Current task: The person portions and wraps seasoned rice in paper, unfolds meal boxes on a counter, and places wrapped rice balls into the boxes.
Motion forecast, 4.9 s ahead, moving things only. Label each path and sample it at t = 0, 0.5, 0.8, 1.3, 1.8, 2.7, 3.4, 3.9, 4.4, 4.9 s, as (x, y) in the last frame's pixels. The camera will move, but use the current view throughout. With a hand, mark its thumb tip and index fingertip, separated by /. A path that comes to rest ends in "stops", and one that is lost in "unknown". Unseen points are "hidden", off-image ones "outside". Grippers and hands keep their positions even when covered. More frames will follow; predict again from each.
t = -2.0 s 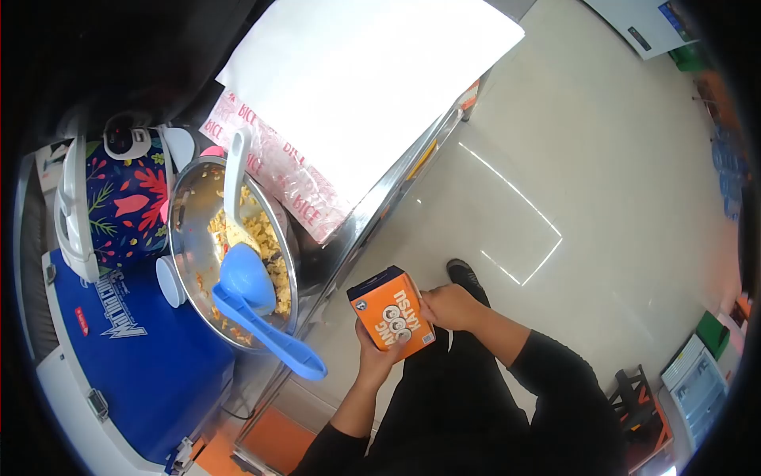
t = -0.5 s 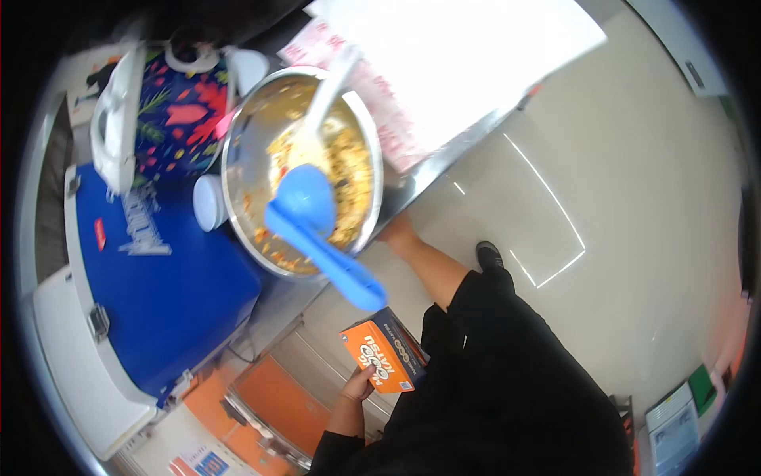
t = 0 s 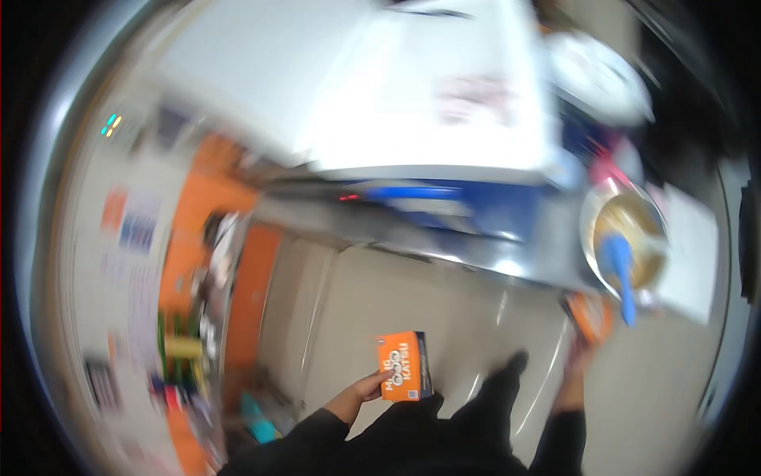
orange and blue meal box: (402, 365) (300, 374) (259, 374) (213, 364) (201, 310) (196, 311) (192, 313) (193, 300) (208, 302) (205, 298)
orange and blue meal box: hidden hidden (279, 356) (224, 346) (208, 312) (217, 313) stops
orange and blue meal box: (589, 317) (377, 302) (276, 283) (216, 304) (209, 296) (196, 283) stops

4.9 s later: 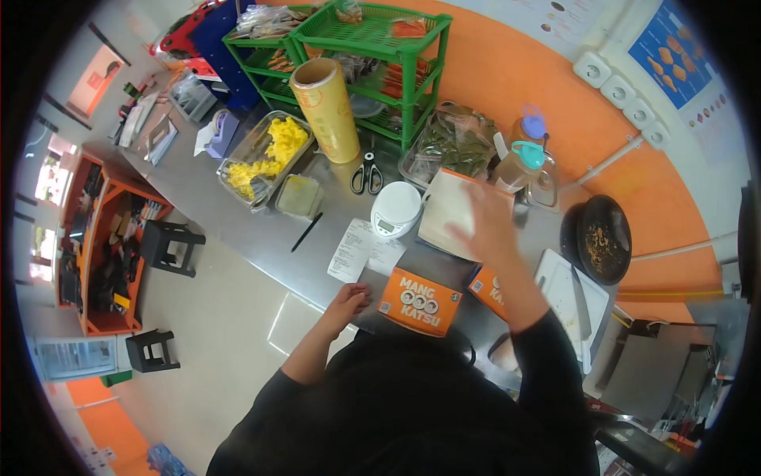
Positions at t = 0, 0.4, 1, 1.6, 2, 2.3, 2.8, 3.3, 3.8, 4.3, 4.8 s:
orange and blue meal box: (420, 302) (415, 292) (394, 299) (440, 296) (422, 292) stops
orange and blue meal box: (490, 289) (490, 289) (490, 289) (490, 289) (499, 286) (518, 298) (517, 319) (537, 314) (524, 257) stops
left hand: (362, 290)/(365, 283) (365, 292)/(363, 287) (396, 321)/(396, 288) (391, 315)/(398, 307) (401, 314)/(398, 323) (415, 341)/(399, 341) (505, 367)/(502, 293) (467, 320)/(492, 312) (384, 334)/(381, 325) (365, 337)/(355, 333) (389, 401)/(393, 387)
right hand: (451, 227)/(459, 189) (419, 319)/(420, 272) (425, 337)/(436, 276) (474, 278)/(467, 265) (497, 317)/(517, 269) (516, 331)/(545, 282) (512, 375)/(534, 307) (592, 310)/(589, 287) (555, 237)/(552, 226) (558, 332)/(571, 318) (349, 466)/(351, 465)

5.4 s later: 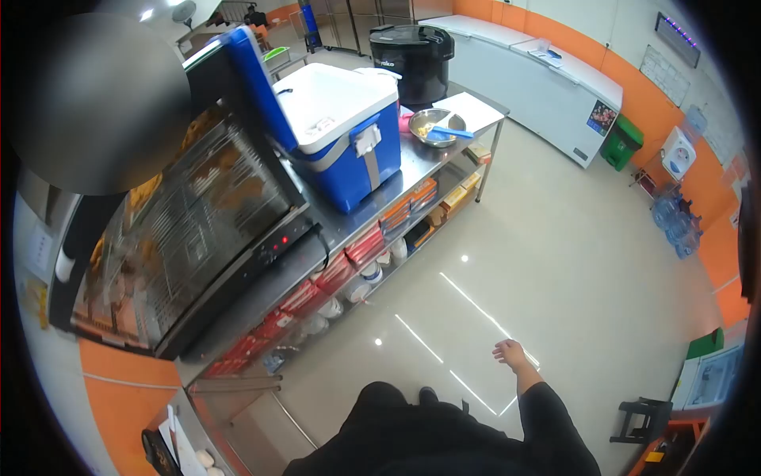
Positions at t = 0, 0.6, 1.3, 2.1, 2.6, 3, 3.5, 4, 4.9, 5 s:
orange and blue meal box: hidden hidden hidden (343, 418) outside outside outside outside outside outside
left hand: (340, 429)/(339, 428) (329, 293)/(329, 300) (404, 333)/(398, 342) (381, 416)/(333, 448) outside outside outside outside outside outside
right hand: (500, 341)/(495, 344) (434, 210)/(431, 215) (449, 208)/(445, 211) (343, 421)/(357, 425) outside outside outside outside outside outside

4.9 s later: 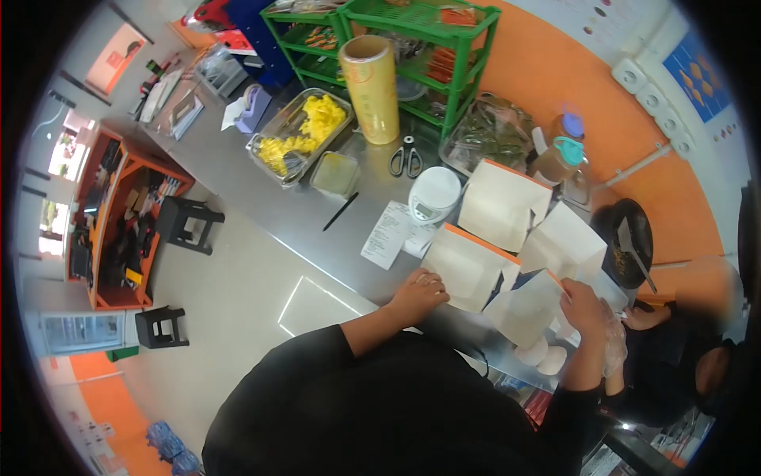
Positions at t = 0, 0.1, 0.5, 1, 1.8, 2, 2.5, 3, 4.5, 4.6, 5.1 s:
left hand: (437, 298)/(443, 294) (434, 303)/(442, 297) (381, 243)/(386, 223) (375, 233)/(381, 216) (346, 241)/(352, 225) (342, 241)/(348, 225) (344, 245)/(351, 229) (336, 323)/(337, 332) outside outside outside
right hand: (564, 293)/(563, 284) (561, 300)/(561, 285) (483, 313)/(484, 294) (432, 328)/(426, 314) (445, 348)/(443, 339) (447, 354)/(445, 345) (450, 407)/(450, 404) (426, 427)/(425, 424) outside outside outside

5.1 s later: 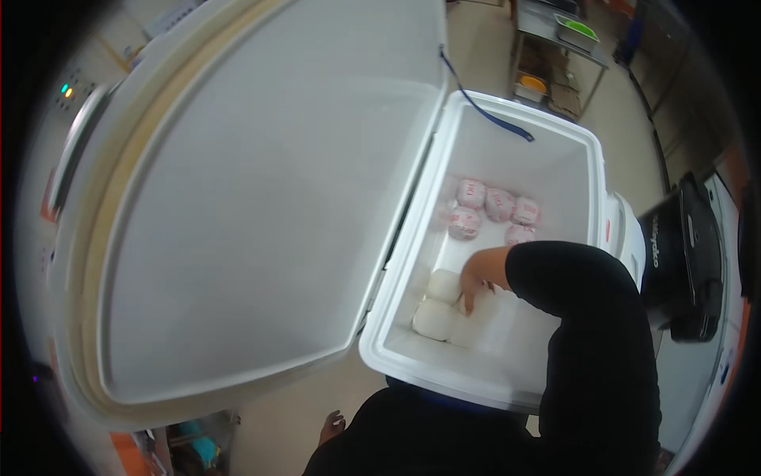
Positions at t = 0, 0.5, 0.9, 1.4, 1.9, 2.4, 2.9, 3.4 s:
white paper-wrapped rice ball: hidden hidden hidden (380, 403) (239, 415) (167, 397) (119, 362) (149, 325)
white paper-wrapped rice ball: hidden hidden hidden (428, 436) (243, 418) (160, 329) (120, 298) (151, 297)
left hand: (340, 416)/(335, 409) (350, 433)/(346, 429) (358, 440)/(355, 436) (313, 411)/(312, 400) (231, 413)/(244, 400) (160, 403)/(167, 394) (114, 363)/(118, 362) (143, 320)/(150, 322)
right hand: (470, 314)/(473, 292) (443, 333)/(439, 308) (433, 322)/(429, 296) (444, 462)/(407, 392) (238, 420)/(236, 402) (150, 316)/(156, 324) (113, 292)/(118, 294) (144, 299)/(154, 291)

